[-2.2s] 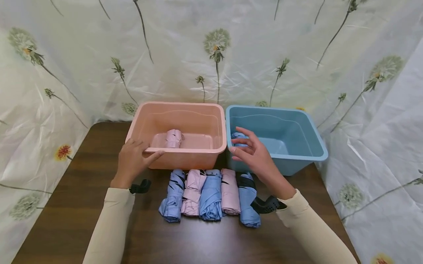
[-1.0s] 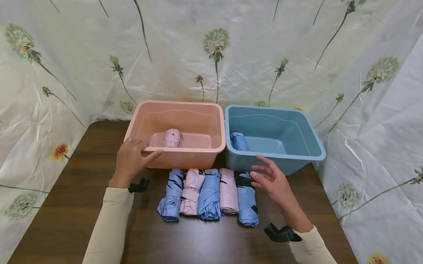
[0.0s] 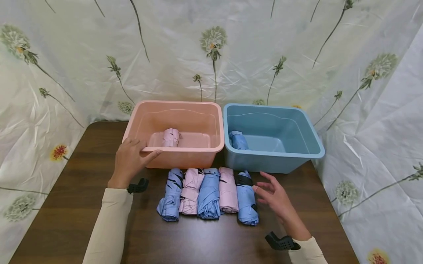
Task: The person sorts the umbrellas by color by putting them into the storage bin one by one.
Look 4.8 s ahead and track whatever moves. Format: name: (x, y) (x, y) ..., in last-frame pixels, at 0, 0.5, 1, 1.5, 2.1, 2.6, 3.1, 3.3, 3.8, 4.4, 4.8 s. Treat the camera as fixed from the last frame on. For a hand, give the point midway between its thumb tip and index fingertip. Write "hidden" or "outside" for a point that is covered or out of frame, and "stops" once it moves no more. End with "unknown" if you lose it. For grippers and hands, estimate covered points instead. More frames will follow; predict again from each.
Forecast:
blue folded umbrella with black band: (247, 198) (247, 198) (247, 198) (247, 198) (247, 198) (246, 198) (247, 198) (247, 198) (251, 197) (255, 196) (256, 196)
right hand: (263, 177) (261, 182) (258, 184) (256, 183) (253, 183) (251, 183) (252, 183) (253, 183) (258, 183) (263, 180) (264, 180)

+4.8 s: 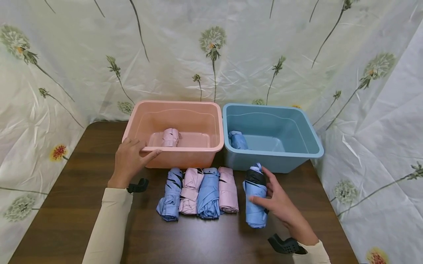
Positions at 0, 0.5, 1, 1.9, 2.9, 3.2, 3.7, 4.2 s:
blue folded umbrella with black band: (256, 196) (260, 193) (266, 184) (282, 149) (281, 123) (275, 121) (268, 126) (265, 131)
right hand: (263, 179) (268, 177) (275, 168) (291, 137) (291, 111) (284, 110) (275, 116) (273, 120)

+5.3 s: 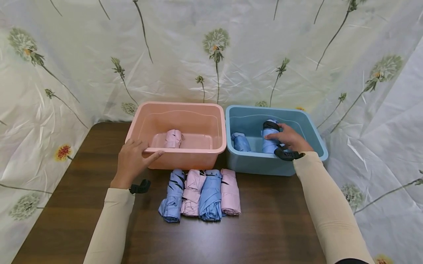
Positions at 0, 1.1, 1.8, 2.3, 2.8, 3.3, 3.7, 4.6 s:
blue folded umbrella with black band: (270, 139) (260, 144) stops
right hand: (278, 131) (274, 128) (277, 124) (279, 123) (279, 125) (277, 132) (273, 141) (256, 167)

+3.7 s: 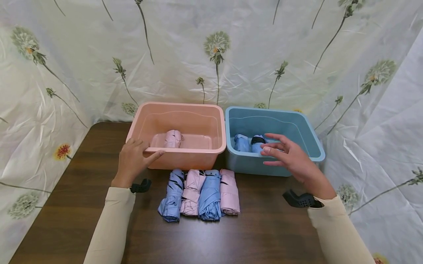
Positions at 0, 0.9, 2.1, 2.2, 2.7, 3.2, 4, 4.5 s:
right hand: (271, 142) (255, 167) (246, 178) (246, 178) (243, 178) (239, 178) (233, 178) (232, 177)

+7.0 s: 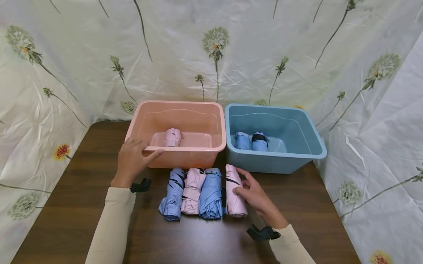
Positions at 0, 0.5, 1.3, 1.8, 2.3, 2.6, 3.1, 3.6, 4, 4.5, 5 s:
pink folded umbrella: (235, 191) (233, 189) (230, 180) (228, 165) (224, 152) (221, 145) (215, 137) (209, 128) (204, 121) (195, 122) (192, 123)
right hand: (242, 177) (241, 175) (238, 164) (237, 150) (234, 138) (232, 130) (226, 122) (221, 115) (215, 108) (207, 111) (203, 112)

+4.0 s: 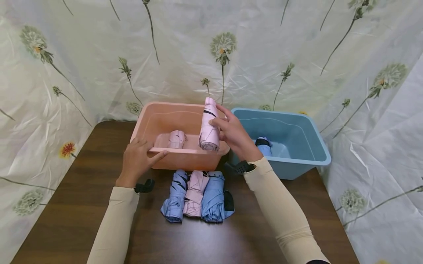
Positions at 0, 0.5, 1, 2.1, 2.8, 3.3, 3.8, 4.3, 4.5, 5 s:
pink folded umbrella: (210, 125) (201, 125) (197, 126) (200, 132) (202, 135) (187, 142) stops
right hand: (221, 112) (212, 114) (208, 115) (209, 124) (210, 127) (209, 121) (209, 121) (212, 119) (212, 118) (216, 118)

